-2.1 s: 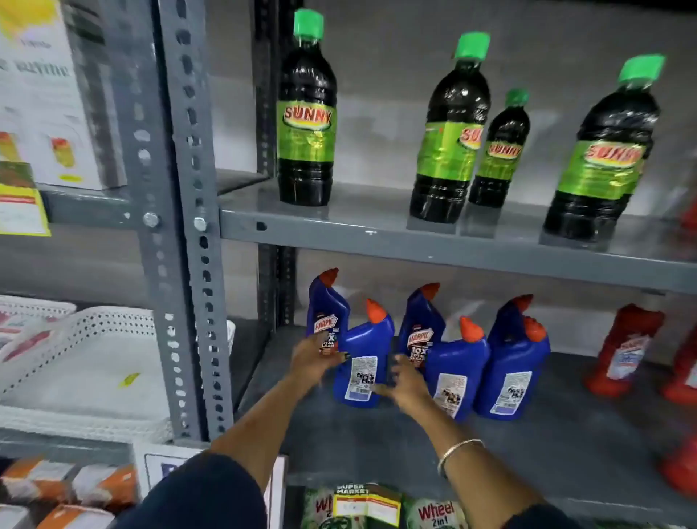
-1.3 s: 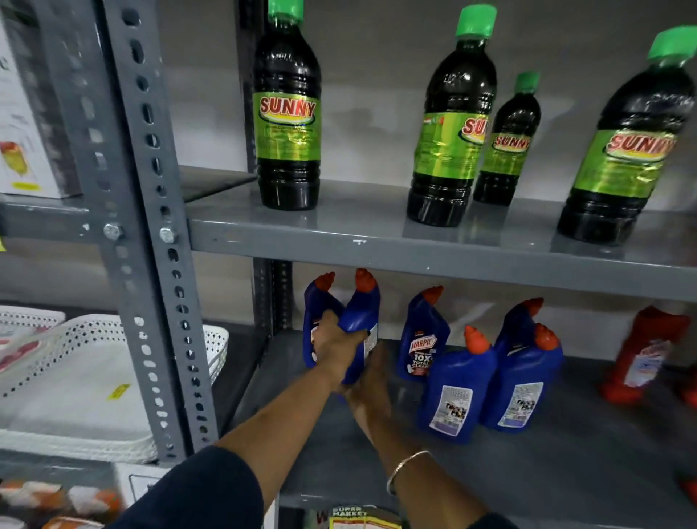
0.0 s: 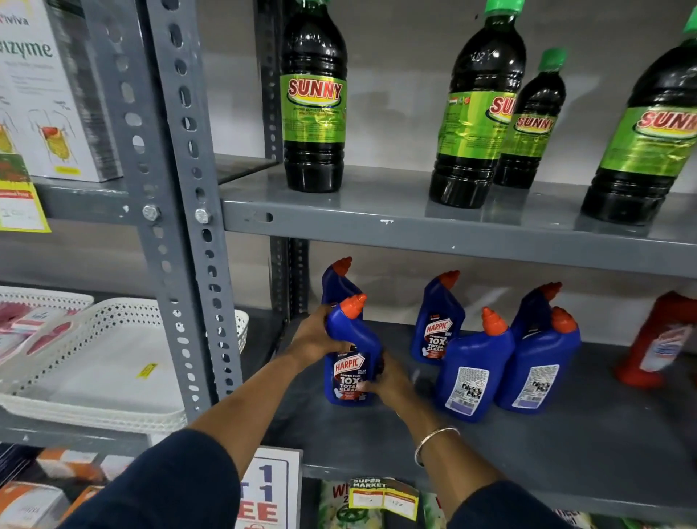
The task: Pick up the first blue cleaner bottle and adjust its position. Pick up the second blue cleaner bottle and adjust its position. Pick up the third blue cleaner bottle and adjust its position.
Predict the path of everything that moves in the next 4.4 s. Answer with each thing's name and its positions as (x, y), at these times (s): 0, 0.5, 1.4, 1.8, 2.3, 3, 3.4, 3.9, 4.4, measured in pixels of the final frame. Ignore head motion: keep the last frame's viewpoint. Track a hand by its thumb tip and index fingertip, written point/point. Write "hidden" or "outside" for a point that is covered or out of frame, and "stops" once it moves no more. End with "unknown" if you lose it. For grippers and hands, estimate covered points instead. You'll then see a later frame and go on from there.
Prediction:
blue Harpic cleaner bottle: (474, 369) (474, 369) (475, 359) (475, 326) (461, 338) (449, 364) (462, 366) stops
blue Harpic cleaner bottle: (539, 365) (539, 365) (539, 365) (539, 365) (539, 365) (539, 365) (539, 365) (537, 365) (537, 350)
left hand: (352, 350)/(344, 316) (384, 295)/(348, 252) (481, 353)/(464, 329) (487, 314)/(453, 310) (461, 344)/(450, 316) (450, 371)/(432, 340) (505, 347)/(470, 294) (552, 362)/(540, 335) (558, 332)/(532, 327)
right hand: (359, 394)/(368, 355) (446, 450)/(462, 442) (472, 379)/(479, 358) (439, 375)/(474, 339) (452, 380)/(454, 339) (447, 400)/(448, 365) (520, 390)/(521, 383) (539, 404)/(543, 376) (523, 396)/(536, 355)

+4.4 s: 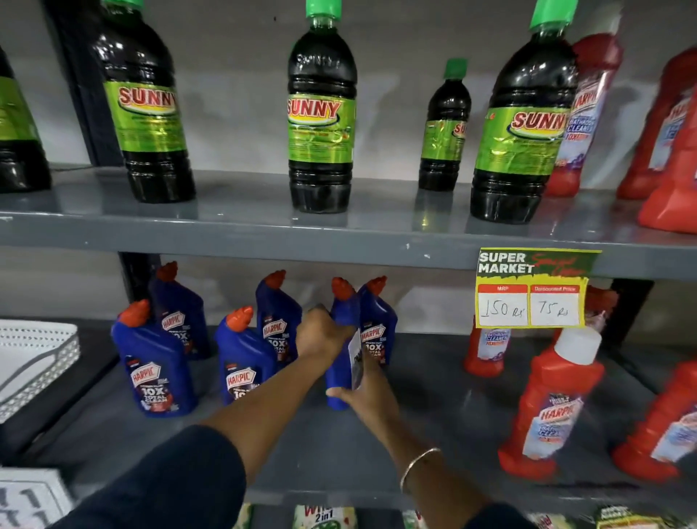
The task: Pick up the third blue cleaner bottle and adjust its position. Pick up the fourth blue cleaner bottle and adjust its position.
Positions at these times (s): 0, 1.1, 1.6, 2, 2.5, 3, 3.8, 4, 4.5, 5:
blue Harpic cleaner bottle: (154, 363) (154, 363) (154, 363) (154, 363) (154, 363) (154, 363) (154, 363) (154, 363) (158, 373) (133, 403)
blue Harpic cleaner bottle: (246, 362) (246, 362) (246, 362) (246, 362) (246, 362) (244, 373) (249, 400) stops
blue Harpic cleaner bottle: (344, 345) (341, 363) (347, 376) (349, 397) stops
left hand: (353, 326)/(333, 322) (342, 368)/(327, 340) (329, 400)/(323, 395) (332, 423)/(321, 416) (226, 385)/(212, 381) (235, 382)/(230, 381) (148, 419)/(137, 402) (118, 391)/(105, 378) (135, 383)/(138, 373) (102, 429)/(107, 411)
right hand: (322, 392)/(355, 350) (342, 403)/(352, 370) (348, 415)/(360, 391) (351, 445)/(366, 424) (262, 438)/(291, 425) (255, 393)/(269, 387) (194, 465)/(204, 480) (151, 425)/(179, 407) (145, 406)/(180, 384) (114, 452)/(163, 411)

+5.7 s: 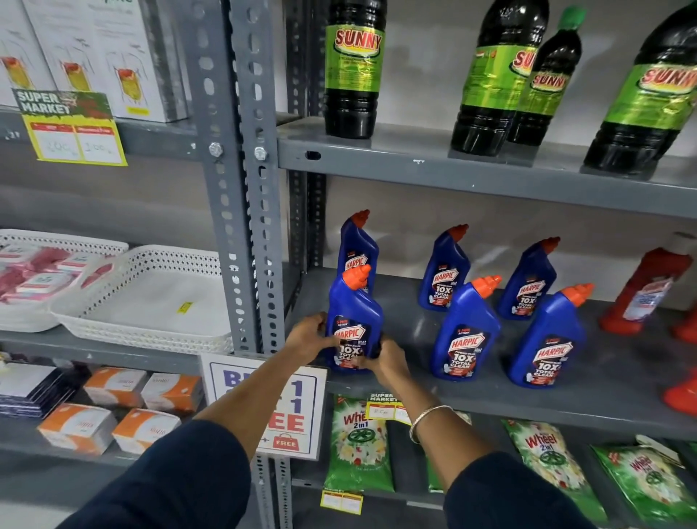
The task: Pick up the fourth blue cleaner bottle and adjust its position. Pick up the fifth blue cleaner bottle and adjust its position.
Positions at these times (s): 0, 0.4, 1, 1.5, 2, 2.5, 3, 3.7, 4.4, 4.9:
blue Harpic cleaner bottle: (548, 340) (548, 340) (548, 340) (548, 340) (548, 340) (548, 340) (548, 340) (543, 339) (571, 349) (568, 348)
left hand: (341, 342)/(334, 324) (340, 341)/(334, 321) (340, 345)/(329, 316) (420, 354)/(408, 311) (454, 353)/(442, 338) (456, 359)/(447, 340) (458, 361)/(444, 335) (539, 343)/(525, 342) (562, 355)/(550, 356) (562, 351)/(549, 349)
right hand: (352, 363)/(366, 343) (352, 361)/(365, 342) (346, 362)/(362, 340) (461, 371)/(492, 368) (471, 361)/(474, 347) (475, 366)/(480, 351) (475, 367)/(483, 351) (551, 369)/(560, 355) (581, 379)/(585, 362) (579, 377)/(584, 360)

